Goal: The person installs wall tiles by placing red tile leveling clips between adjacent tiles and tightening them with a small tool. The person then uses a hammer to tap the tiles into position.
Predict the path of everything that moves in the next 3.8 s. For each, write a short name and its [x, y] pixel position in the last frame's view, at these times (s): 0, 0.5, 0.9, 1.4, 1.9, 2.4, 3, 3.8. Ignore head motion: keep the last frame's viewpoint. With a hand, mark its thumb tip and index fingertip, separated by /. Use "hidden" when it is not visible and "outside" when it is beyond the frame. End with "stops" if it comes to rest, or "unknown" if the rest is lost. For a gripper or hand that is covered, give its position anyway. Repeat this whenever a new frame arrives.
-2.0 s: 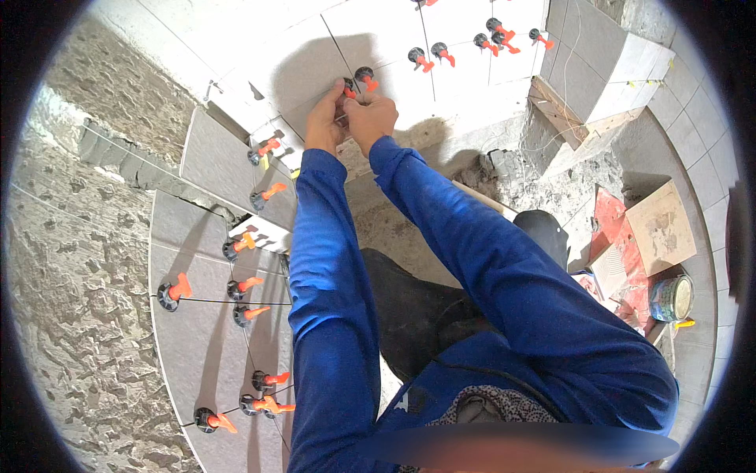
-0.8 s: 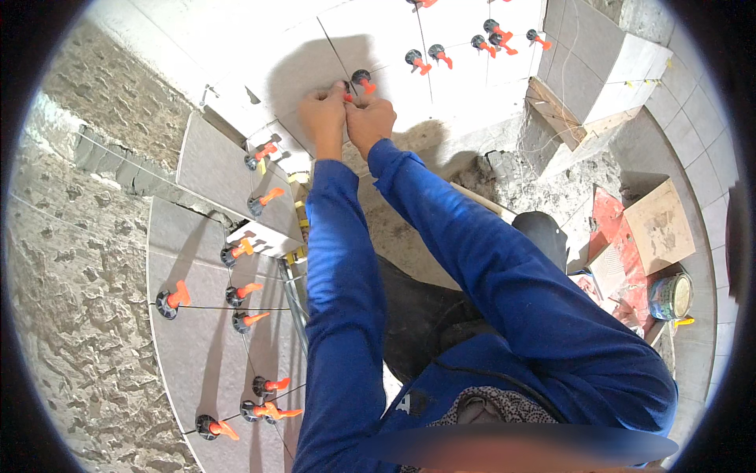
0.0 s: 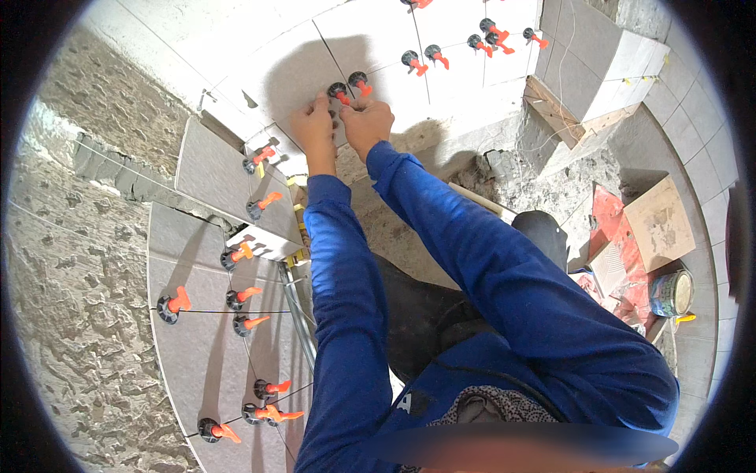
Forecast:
small thin metal tool: hidden hidden hidden [367, 76] [319, 13] [364, 76] [311, 14] [312, 17]
left hand: [326, 91]/[329, 101] [330, 88]/[344, 92] [337, 88]/[344, 100] [303, 108]/[310, 113] [271, 102]/[255, 101] [259, 92]/[255, 91] [235, 73]/[233, 59] [227, 74]/[232, 60]
right hand: [345, 107]/[348, 109] [344, 106]/[348, 109] [343, 106]/[346, 110] [360, 83]/[365, 83] [320, 17]/[317, 8] [354, 80]/[359, 78] [313, 17]/[313, 15] [313, 17]/[318, 16]

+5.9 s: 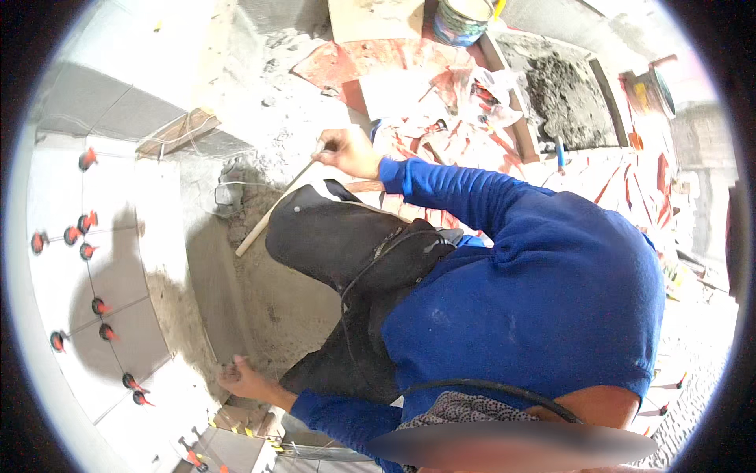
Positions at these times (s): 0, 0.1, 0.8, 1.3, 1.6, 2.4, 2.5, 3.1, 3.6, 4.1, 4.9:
red and black tile leveling clip: hidden hidden hidden [488, 96] [461, 125] [235, 380] [241, 375] [239, 373] [242, 289] [243, 267] [241, 264]
small thin metal tool: [325, 147] [342, 137] hidden hidden hidden hidden hidden hidden hidden hidden hidden
left hand: [231, 365]/[222, 370] [243, 357]/[227, 362] [249, 328]/[242, 328] [260, 332]/[249, 331] [253, 307]/[232, 309] [242, 377]/[234, 372] [246, 377]/[240, 369] [243, 389]/[236, 380] [249, 292]/[235, 287] [173, 469]/[168, 461] outside/[166, 461]
right hand: [303, 172]/[309, 168] [336, 145]/[342, 144] [471, 97]/[474, 95] [482, 101]/[491, 105] [433, 60]/[429, 49] [241, 365]/[224, 381] [247, 361]/[234, 380] [243, 350]/[225, 341] [258, 288]/[232, 278] [247, 261]/[225, 256] [245, 260]/[227, 255]

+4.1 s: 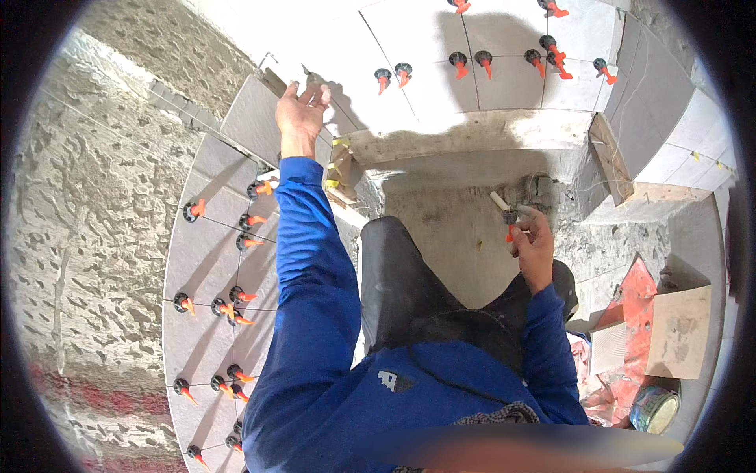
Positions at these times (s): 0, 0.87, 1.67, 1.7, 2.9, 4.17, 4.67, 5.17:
red and black tile leveling clip: [510, 225] [513, 222] [510, 220] [510, 219] [517, 221] [522, 222] [547, 213] [575, 320]
left hand: [292, 88]/[298, 83] [277, 75]/[292, 78] [275, 72]/[293, 70] [274, 72]/[293, 71] [286, 87]/[296, 72] [283, 78]/[286, 71] [381, 7]/outside outside
right hand: [516, 230]/[521, 209] [516, 228]/[521, 209] [514, 226]/[518, 207] [514, 226]/[518, 207] [521, 228]/[526, 208] [525, 228]/[530, 208] [539, 224]/[549, 210] [567, 338]/[582, 334]

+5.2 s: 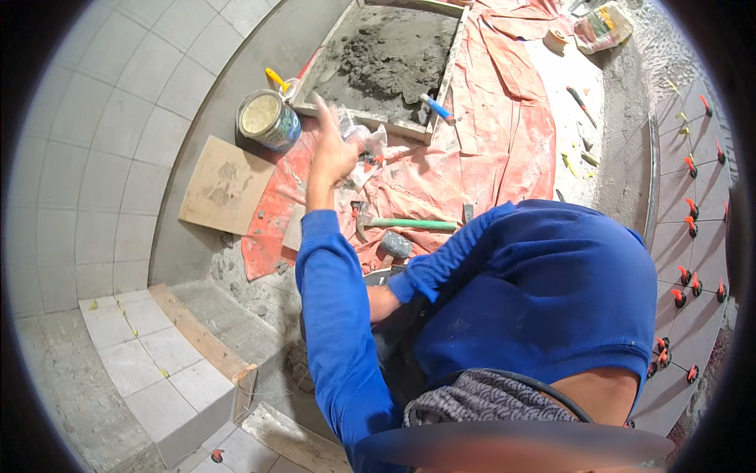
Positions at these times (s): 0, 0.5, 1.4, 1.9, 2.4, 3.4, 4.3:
red and black tile leveling clip: [334, 337] [354, 235] [291, 333] [369, 465] [392, 468] outside outside
left hand: [339, 134]/[303, 104] [217, 216]/[219, 203] [345, 370]/[331, 380] [376, 462]/[360, 471] [397, 470]/outside outside outside
right hand: [347, 329]/[331, 323] [365, 243]/[346, 232] [301, 333]/[281, 329] [364, 460]/[359, 464] [387, 467]/[387, 465] outside outside

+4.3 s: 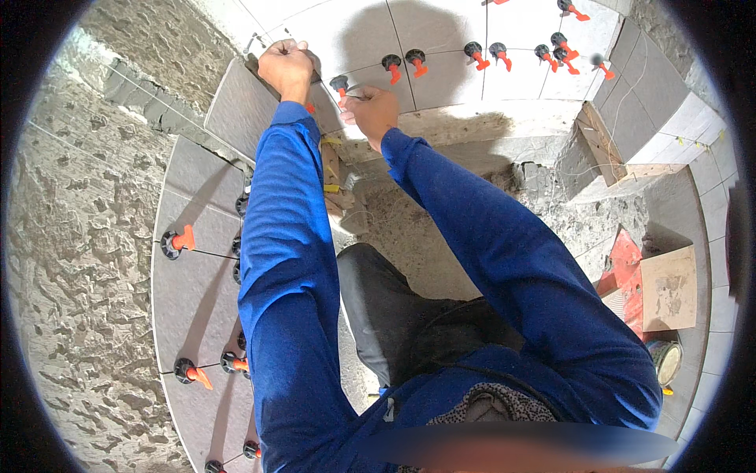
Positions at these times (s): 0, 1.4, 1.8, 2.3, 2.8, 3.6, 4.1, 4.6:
small thin metal tool: [357, 98] [338, 100] [334, 100] stops
left hand: [299, 44]/[297, 48] [307, 46]/[298, 50] [317, 74]/[314, 83] [330, 77]/[325, 83] [330, 76]/[315, 74] [329, 76]/[318, 79] [328, 76]/[310, 69] [325, 70]/[316, 78]
right hand: [344, 100]/[344, 100] [333, 100]/[338, 88] [329, 99]/[335, 90] [329, 100]/[328, 89] [331, 99]/[328, 92] [328, 101]/[328, 96] [329, 102]/[329, 99] [328, 100]/[323, 94]

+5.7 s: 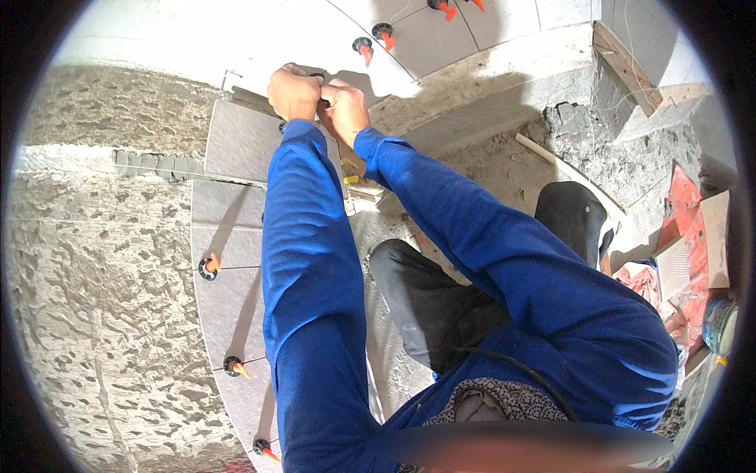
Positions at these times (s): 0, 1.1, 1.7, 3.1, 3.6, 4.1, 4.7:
small thin metal tool: [324, 103] [322, 103] [327, 104] [326, 105] [326, 107] [326, 105] [453, 120]
left hand: [318, 80]/[304, 77] [315, 81]/[301, 79] [317, 81]/[301, 82] [318, 83]/[300, 91] [317, 84]/[301, 88] [320, 80]/[301, 84] [301, 80]/[297, 72]
right hand: [320, 103]/[319, 99] [320, 105]/[317, 102] [321, 104]/[321, 97] [324, 105]/[319, 98] [322, 107]/[317, 102] [324, 107]/[320, 97] [443, 125]/[443, 112]

